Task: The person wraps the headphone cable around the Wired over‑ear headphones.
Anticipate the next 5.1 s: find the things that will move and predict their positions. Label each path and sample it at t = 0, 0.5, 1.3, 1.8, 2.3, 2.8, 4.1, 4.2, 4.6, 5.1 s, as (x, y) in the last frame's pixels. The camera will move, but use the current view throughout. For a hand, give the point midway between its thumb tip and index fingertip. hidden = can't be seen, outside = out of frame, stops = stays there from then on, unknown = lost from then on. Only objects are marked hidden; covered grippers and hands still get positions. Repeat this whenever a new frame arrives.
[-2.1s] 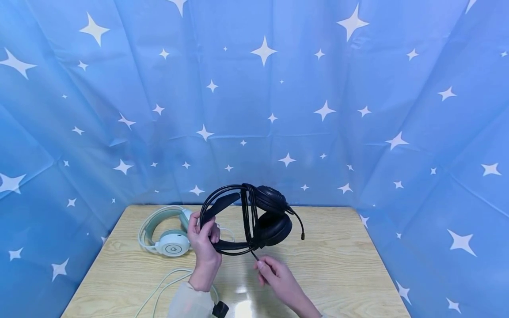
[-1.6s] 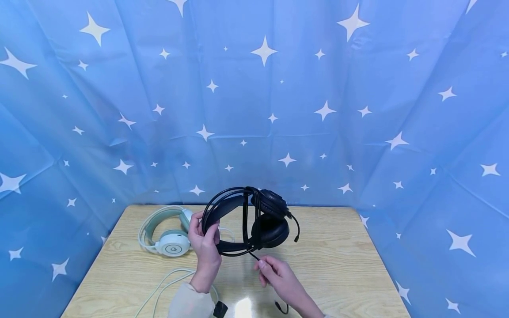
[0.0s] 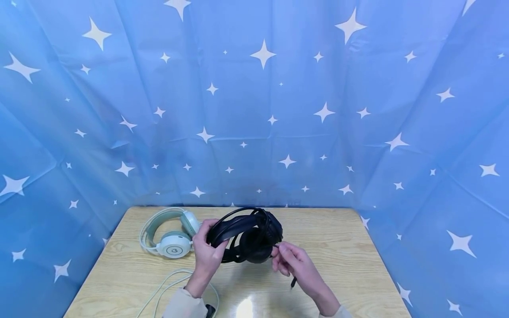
black wired headset: (248, 236) (248, 241) (249, 250) (243, 260) (249, 263) (252, 263) (253, 261) stops
left hand: (232, 231) (236, 234) (237, 236) (233, 237) (240, 239) (243, 236) (247, 227) stops
right hand: (283, 253) (288, 243) (289, 233) (282, 235) (275, 235) (276, 240) (274, 242) (275, 243) (278, 233) (284, 225)

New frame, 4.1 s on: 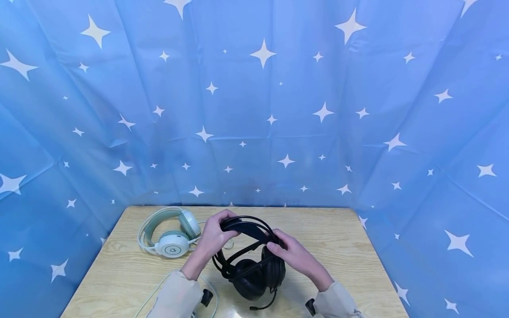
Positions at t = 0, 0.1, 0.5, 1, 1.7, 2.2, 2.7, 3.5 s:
black wired headset: (252, 261) (253, 261) (252, 259) (253, 257) (255, 258) (263, 244) (276, 238) (283, 235)
left hand: (246, 227) (247, 226) (248, 227) (247, 225) (249, 220) (248, 211) (221, 227) (177, 243)
right hand: (273, 242) (274, 242) (277, 232) (283, 225) (276, 233) (288, 225) (302, 225) (307, 224)

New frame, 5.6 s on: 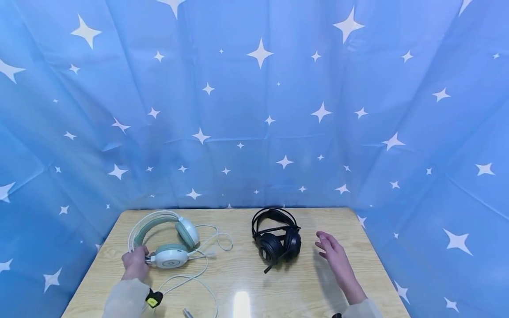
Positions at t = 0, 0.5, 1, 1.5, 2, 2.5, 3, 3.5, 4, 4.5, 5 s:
mint green wired headset: (166, 241) (169, 238) (178, 234) (204, 236) (223, 238) (229, 241) (238, 244) (240, 247) (243, 249) (240, 249) (231, 244)
left hand: (151, 250) (146, 232) (158, 217) (186, 215) (207, 216) (214, 217) (226, 212) (237, 212) (237, 221) (234, 223) (218, 216)
right hand: (326, 234) (324, 232) (310, 233) (279, 234) (259, 227) (255, 226) (263, 222) (263, 226) (263, 228) (262, 228) (274, 225)

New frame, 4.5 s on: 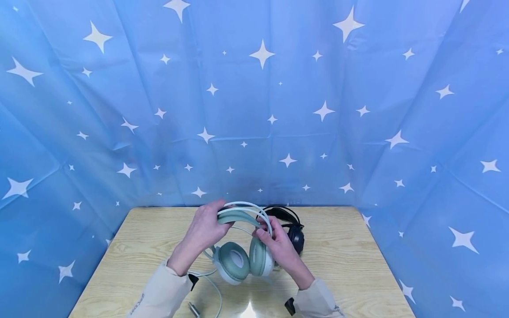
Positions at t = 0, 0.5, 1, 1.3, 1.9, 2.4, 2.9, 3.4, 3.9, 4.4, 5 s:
mint green wired headset: (242, 244) (233, 238) (219, 232) (211, 229) (196, 215) (201, 217) (210, 223) (217, 233) (222, 241) (224, 247) (228, 252)
left hand: (236, 219) (221, 211) (202, 203) (191, 200) (173, 193) (181, 195) (195, 201) (208, 208) (212, 214) (208, 216) (202, 218)
right hand: (264, 224) (276, 221) (272, 230) (267, 237) (250, 267) (249, 265) (249, 249) (257, 242) (261, 237) (262, 238) (263, 232)

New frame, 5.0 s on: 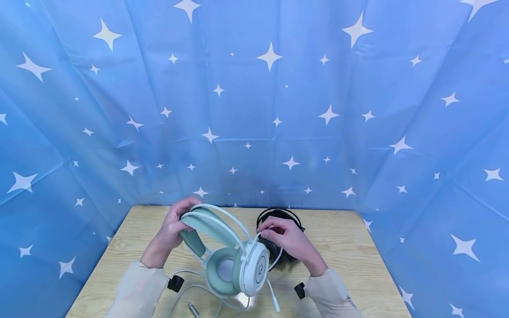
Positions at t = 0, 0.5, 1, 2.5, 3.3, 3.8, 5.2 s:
mint green wired headset: (231, 253) (231, 250) (228, 247) (243, 220) (252, 210) (249, 207) (239, 221)
left hand: (206, 218) (207, 218) (202, 213) (205, 205) (216, 202) (217, 201) (221, 210)
right hand: (266, 234) (268, 239) (272, 247) unknown

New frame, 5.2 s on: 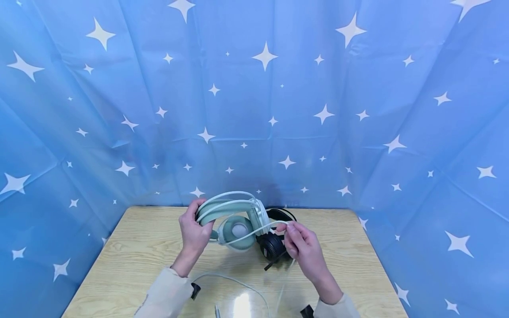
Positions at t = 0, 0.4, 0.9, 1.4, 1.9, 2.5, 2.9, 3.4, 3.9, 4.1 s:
mint green wired headset: (235, 220) (236, 223) (238, 229) (241, 234) (242, 236) (235, 233) (232, 232) (229, 228) (236, 232) (239, 233)
right hand: (289, 230) (295, 225) (295, 216) (295, 211) (291, 209) (283, 213) (278, 212) (279, 209) stops

